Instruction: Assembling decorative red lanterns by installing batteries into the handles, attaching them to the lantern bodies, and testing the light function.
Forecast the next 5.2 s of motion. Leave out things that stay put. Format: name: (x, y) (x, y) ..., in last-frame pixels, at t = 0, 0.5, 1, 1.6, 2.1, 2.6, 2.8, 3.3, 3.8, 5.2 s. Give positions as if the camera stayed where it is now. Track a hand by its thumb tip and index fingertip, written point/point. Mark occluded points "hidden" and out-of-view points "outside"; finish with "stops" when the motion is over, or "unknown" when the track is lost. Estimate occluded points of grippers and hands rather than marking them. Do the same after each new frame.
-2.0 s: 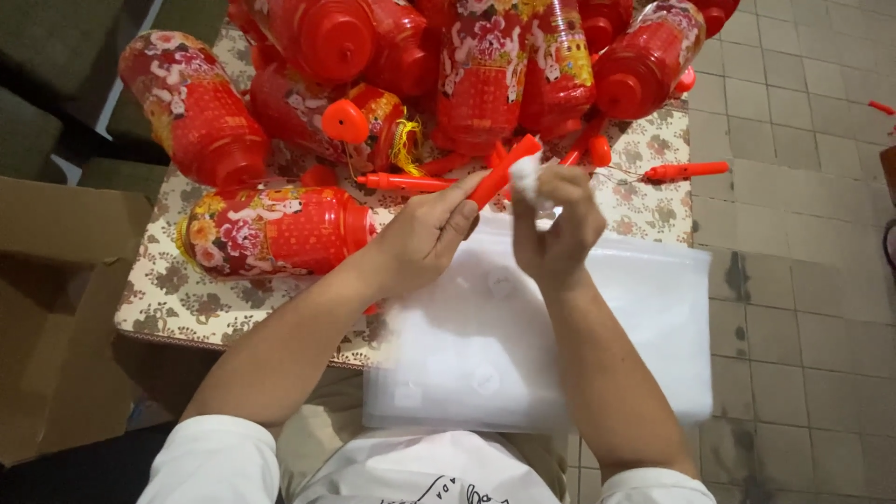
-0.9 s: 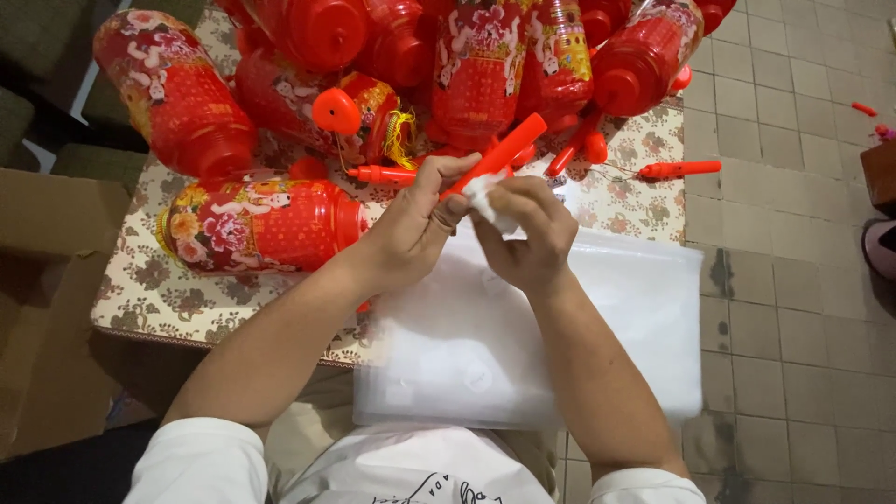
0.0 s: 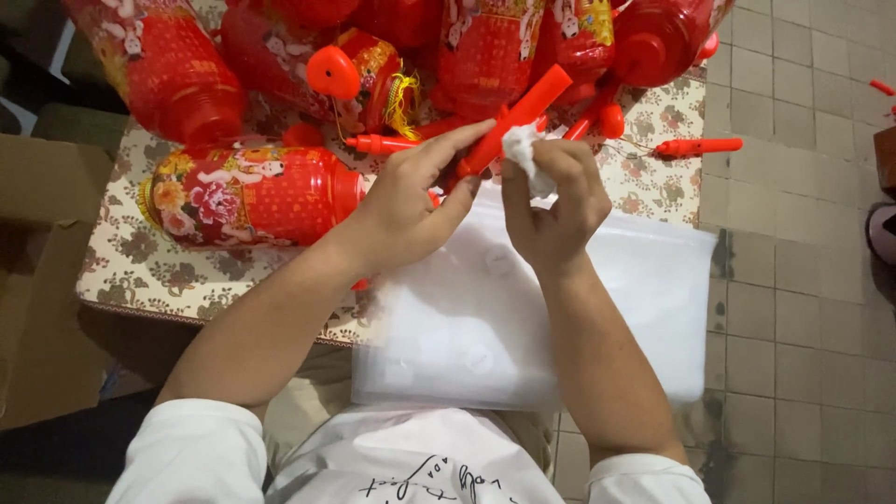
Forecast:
crumpled white tissue: (524, 151) (515, 156) (510, 176) (522, 153) (551, 139) (519, 149) (509, 160) (498, 168) (524, 158) (527, 149)
left hand: (471, 178)/(493, 122) (478, 178)/(490, 130) (491, 197)/(501, 137) (476, 182)/(495, 140) (482, 182)/(494, 141) (481, 180)/(489, 134) (476, 178)/(491, 143) (485, 182)/(478, 104) (489, 185)/(475, 114) (487, 191)/(493, 134)
right hand: (511, 159)/(527, 152) (496, 158)/(515, 151) (493, 177)/(509, 169) (509, 154)/(524, 141) (546, 143)/(555, 128) (511, 155)/(520, 138) (503, 163)/(509, 147) (485, 171)/(495, 153) (518, 154)/(529, 139) (516, 154)/(529, 140)

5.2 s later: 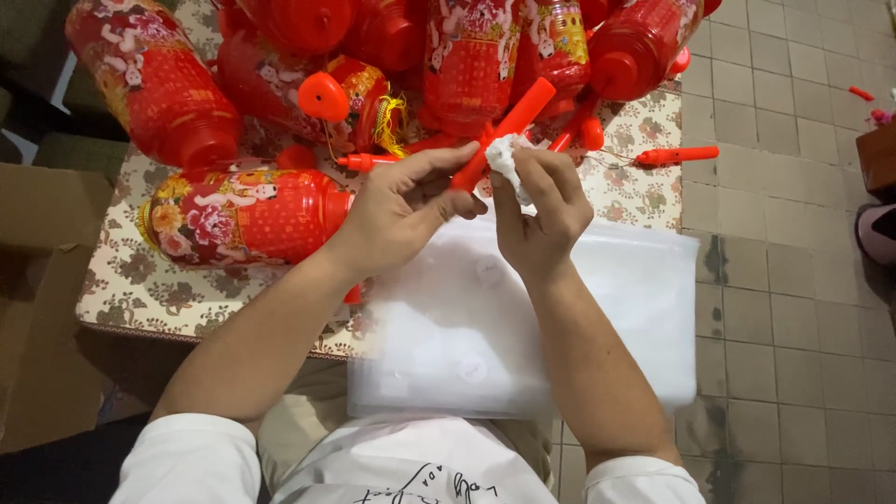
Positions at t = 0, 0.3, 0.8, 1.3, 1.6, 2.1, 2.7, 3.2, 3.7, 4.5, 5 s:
red plastic lantern handle: (501, 137) (494, 125) (500, 125) (504, 159) (502, 146) (504, 162) (498, 161) (499, 164) (493, 150) (496, 153) (491, 147)
crumpled white tissue: (507, 161) (490, 169) (488, 172) (563, 137) (494, 178) (570, 139) (545, 145) (541, 139) (508, 150) (536, 140) (530, 139)
left hand: (471, 202)/(475, 148) (470, 193)/(471, 137) (462, 180)/(485, 146) (459, 197)/(486, 184) (456, 186)/(486, 165) (461, 198)/(488, 168) (462, 210)/(489, 153) (469, 217)/(493, 159) (462, 204)/(483, 148) (462, 202)/(486, 146) (460, 197)/(479, 138)
right hand: (497, 166)/(508, 153) (481, 177)/(495, 165) (483, 174)/(487, 162) (556, 154)/(564, 133) (478, 180)/(494, 164) (551, 157)/(572, 126) (535, 161)/(560, 129) (543, 175)/(561, 118) (497, 179)/(503, 146) (525, 162)/(554, 156) (515, 155)/(532, 127)

